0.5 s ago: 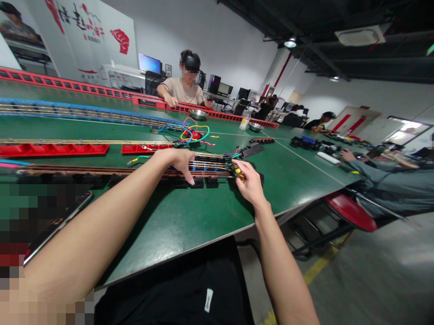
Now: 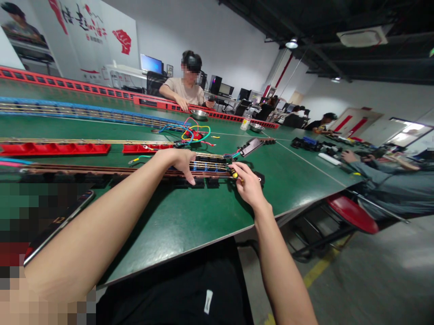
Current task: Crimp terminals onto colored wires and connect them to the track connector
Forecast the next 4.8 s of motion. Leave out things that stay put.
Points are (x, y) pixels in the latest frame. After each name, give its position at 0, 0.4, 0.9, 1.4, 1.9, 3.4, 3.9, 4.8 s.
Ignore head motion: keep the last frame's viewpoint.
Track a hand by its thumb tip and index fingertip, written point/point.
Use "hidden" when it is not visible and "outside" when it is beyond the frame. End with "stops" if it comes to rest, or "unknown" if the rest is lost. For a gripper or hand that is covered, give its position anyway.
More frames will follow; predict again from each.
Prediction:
black plastic connector block: (251, 147) (252, 156) (253, 159) (254, 162) (250, 146) (251, 147) (253, 152) (255, 164)
right hand: (242, 181)/(228, 166) (236, 179)/(236, 163) (229, 176)/(244, 162) (234, 178)/(241, 159) (241, 184)/(226, 167) (234, 181)/(235, 163) (252, 160)/(249, 162) (246, 159)/(245, 158)

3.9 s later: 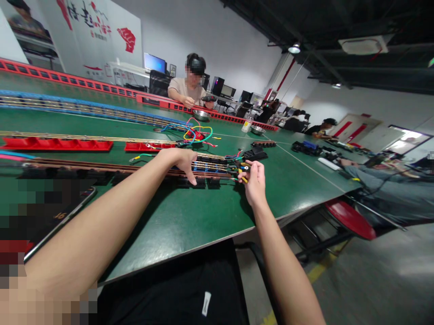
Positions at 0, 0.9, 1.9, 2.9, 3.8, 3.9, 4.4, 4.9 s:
yellow-handled pliers: (244, 172) (243, 170) (247, 162) (242, 169) (240, 169) (239, 171) (234, 173) (244, 166)
black plastic connector block: (256, 154) (257, 166) hidden hidden (256, 166) (256, 166) (255, 167) hidden
right hand: (255, 163)/(251, 165) (248, 161)/(247, 161) (248, 157)/(247, 154) (244, 158)/(243, 158) (235, 170)/(232, 165) (234, 172)/(230, 167) (231, 174)/(227, 168) (247, 159)/(243, 160)

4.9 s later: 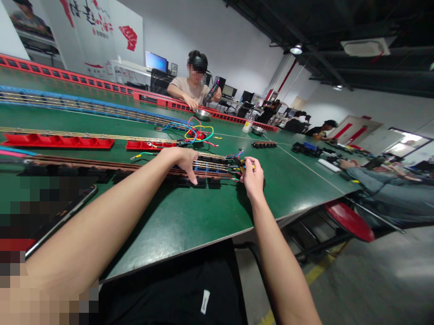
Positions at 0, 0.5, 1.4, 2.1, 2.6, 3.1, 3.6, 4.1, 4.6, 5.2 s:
yellow-handled pliers: (245, 166) (249, 170) (248, 167) (265, 189) (259, 187) (253, 191) (252, 192) (248, 193) (248, 192) (249, 197)
right hand: (248, 159)/(244, 160) (258, 161)/(255, 162) (248, 163)/(248, 159) (276, 191)/(272, 184) (267, 188)/(264, 183) (263, 189)/(256, 187) (256, 193)/(255, 194) (247, 201)/(249, 199) (249, 196)/(248, 189) (252, 192)/(247, 188)

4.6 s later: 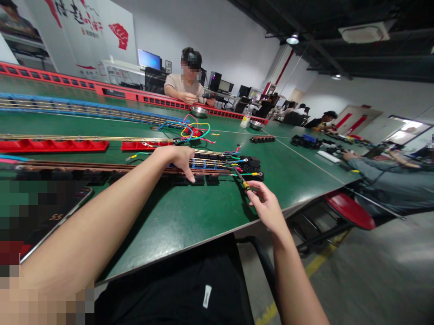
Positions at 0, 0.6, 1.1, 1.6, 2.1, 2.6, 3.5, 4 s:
yellow-handled pliers: (246, 187) (246, 191) (249, 189) (248, 190) (251, 189) (254, 187) (261, 185) (248, 162)
right hand: (247, 191)/(246, 184) (250, 187)/(245, 183) (259, 183)/(248, 180) (260, 183)/(247, 180) (255, 192)/(247, 178) (257, 186)/(249, 179) (269, 184)/(259, 178) (254, 149)/(247, 154)

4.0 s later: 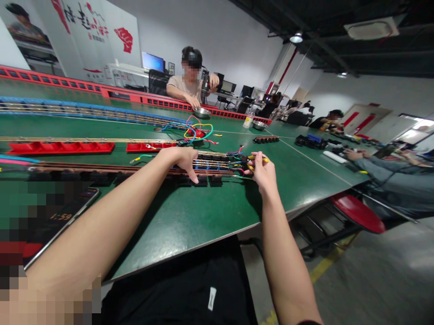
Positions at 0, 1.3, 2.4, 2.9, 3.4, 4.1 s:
yellow-handled pliers: (252, 162) (244, 157) (243, 153) (250, 155) stops
left hand: (196, 184)/(198, 160) (197, 184)/(199, 161) (196, 183)/(199, 160) (196, 183)/(199, 159) (197, 183)/(202, 156) (219, 183)/(209, 154)
right hand: (258, 150)/(251, 155) (241, 150)/(235, 151) (245, 151)/(241, 144) (263, 146)/(251, 148) (247, 148)/(242, 150) (250, 149)/(248, 149)

